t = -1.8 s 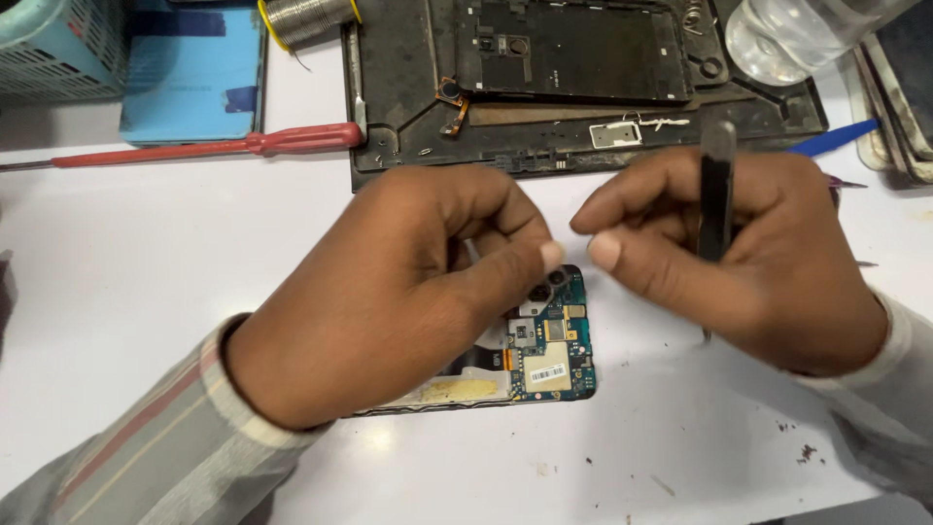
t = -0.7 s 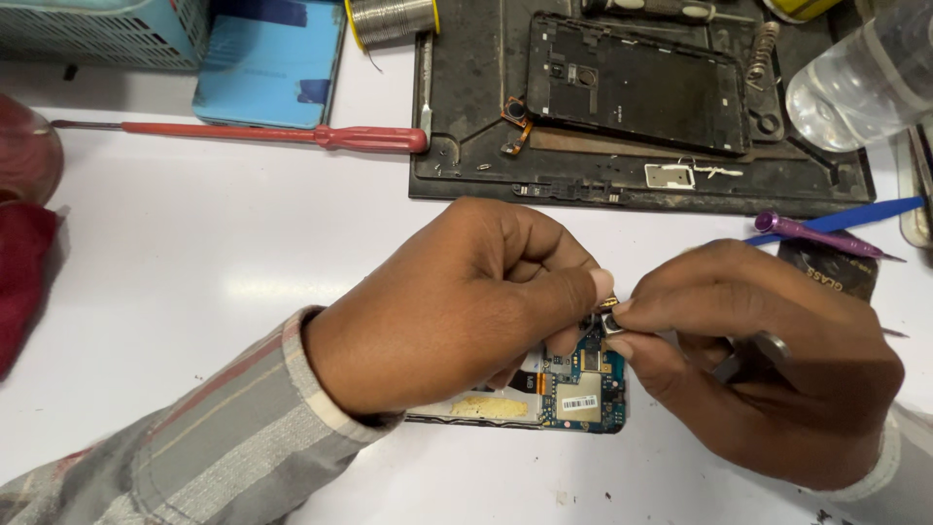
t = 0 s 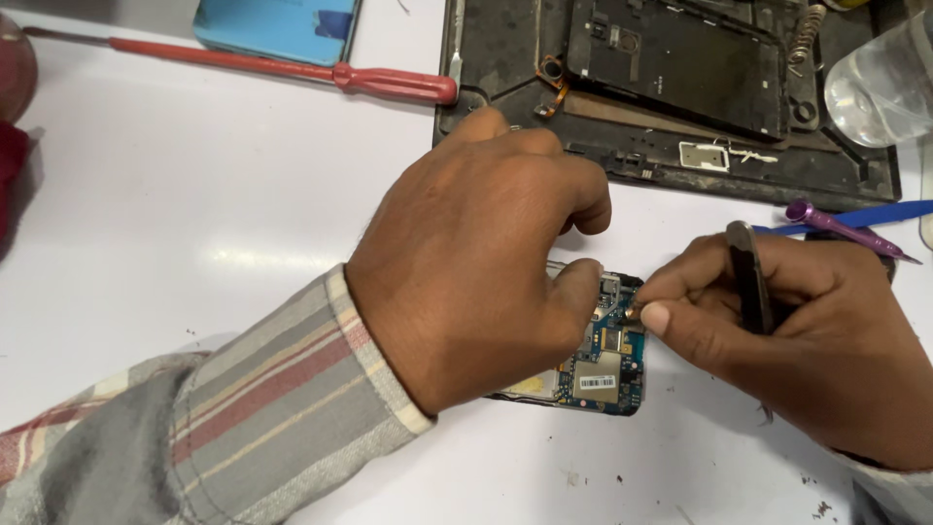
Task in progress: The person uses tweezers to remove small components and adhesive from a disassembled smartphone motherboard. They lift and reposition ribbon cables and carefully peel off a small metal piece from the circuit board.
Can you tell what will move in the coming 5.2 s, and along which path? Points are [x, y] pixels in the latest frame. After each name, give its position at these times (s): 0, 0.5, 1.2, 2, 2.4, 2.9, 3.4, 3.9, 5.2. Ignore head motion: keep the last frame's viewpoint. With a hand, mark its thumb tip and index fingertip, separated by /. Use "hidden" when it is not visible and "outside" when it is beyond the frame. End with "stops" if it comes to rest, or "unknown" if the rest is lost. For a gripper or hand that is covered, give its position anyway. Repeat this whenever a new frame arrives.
disassembled smartphone with exposed motherboard: [518, 332] [519, 333] [515, 328] [516, 327] [517, 325] [518, 323] [517, 319] [511, 323] [484, 294]
black metal tweezers: [754, 299] [743, 311] [731, 334] [724, 367] [722, 373] [718, 383] [746, 356] [717, 362] [740, 317]
small camera module with gold flex connector: [634, 309] [625, 322] [618, 341] [619, 338] [620, 335] [626, 333] [626, 329] [618, 333] [570, 297]
left hand: [575, 271]/[573, 242] [570, 282]/[553, 262] [582, 306]/[554, 286] [582, 313]/[555, 283] [580, 312]/[556, 280] [581, 315]/[551, 289] [583, 307]/[558, 272] [575, 313]/[554, 276] [550, 327]/[551, 217]
right hand: [673, 325]/[671, 308] [654, 336]/[649, 317] [641, 375]/[635, 336] [674, 358]/[621, 312] [677, 362]/[627, 313] [655, 362]/[645, 344] [702, 348]/[662, 295] [693, 362]/[643, 314] [690, 289]/[661, 265]

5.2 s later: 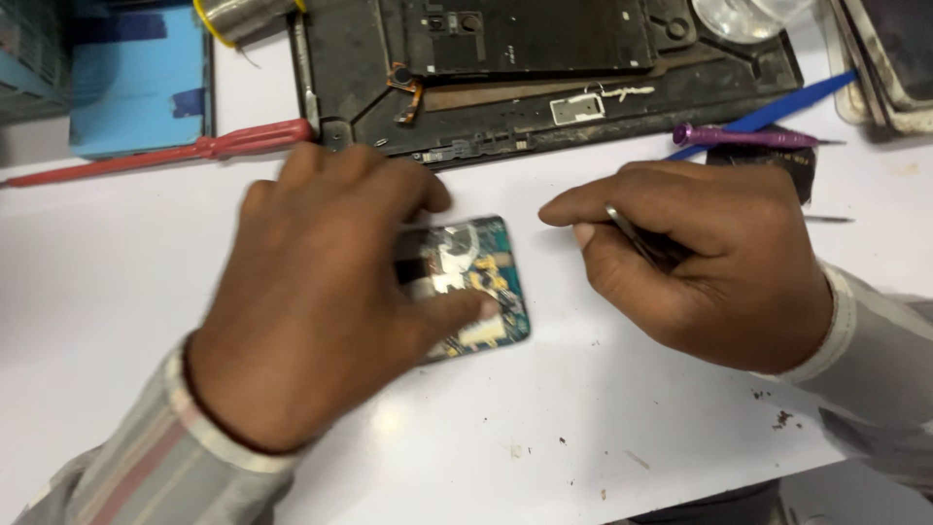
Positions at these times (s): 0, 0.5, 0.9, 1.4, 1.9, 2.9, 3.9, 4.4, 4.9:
disassembled smartphone with exposed motherboard: [405, 296] [394, 289] [398, 289] [401, 289] [391, 280] [473, 223] [488, 271] [478, 295] [485, 293]
black metal tweezers: [652, 248] [633, 271] [627, 268] [623, 267] [632, 260] [692, 275] [678, 297] [685, 288] [657, 271]
small camera module with gold flex connector: [483, 277] [464, 272] [466, 273] [469, 272] [470, 254] hidden hidden hidden hidden
left hand: [475, 310]/[439, 208] [464, 330]/[422, 219] [472, 330]/[430, 232] [477, 336]/[429, 241] [460, 333]/[429, 204] [513, 252]/[443, 107] [544, 275]/[473, 236] [514, 246]/[467, 222] [519, 244]/[494, 217]
right hand: [601, 234]/[565, 220] [590, 258]/[556, 233] [581, 255]/[550, 228] [576, 254]/[544, 229] [577, 253]/[554, 231] [580, 237]/[573, 190] [563, 266]/[582, 221] [564, 268]/[577, 229] [555, 281]/[557, 253]

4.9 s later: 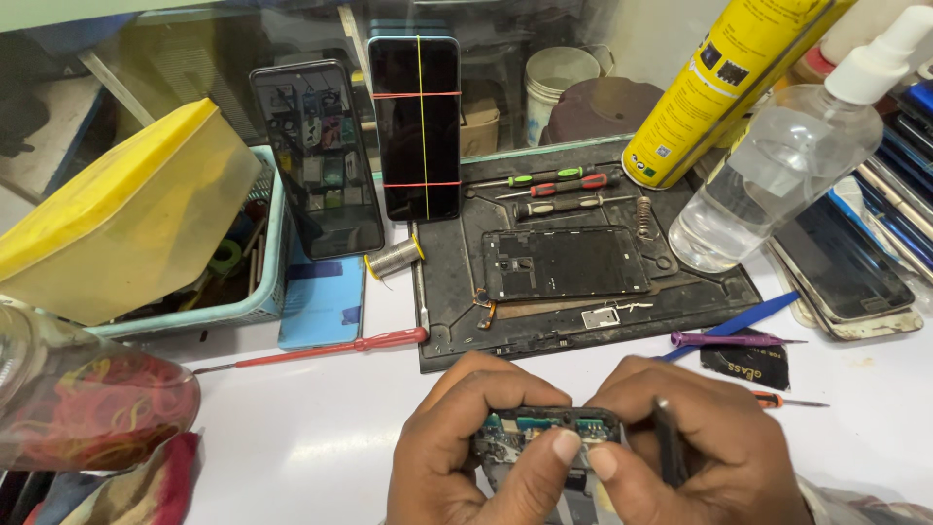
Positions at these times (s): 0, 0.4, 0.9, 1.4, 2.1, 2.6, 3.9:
disassembled smartphone with exposed motherboard: [551, 464] [552, 473] [552, 477] [549, 467] [568, 481] [552, 442] [608, 407]
black metal tweezers: [671, 452] [671, 466] [668, 468] [684, 450] [702, 469] [683, 440] [706, 408]
left hand: [574, 434]/[555, 410] [584, 449]/[564, 419] [584, 458]/[564, 427] [582, 455]/[565, 420] [611, 467]/[582, 447] [583, 439]/[542, 372] [553, 408]/[554, 349]
right hand: [599, 456]/[599, 434] [602, 467]/[617, 459] [598, 468]/[612, 457] [632, 462]/[609, 434] [630, 475]/[628, 451] [616, 439]/[613, 414] [684, 363]/[671, 348]

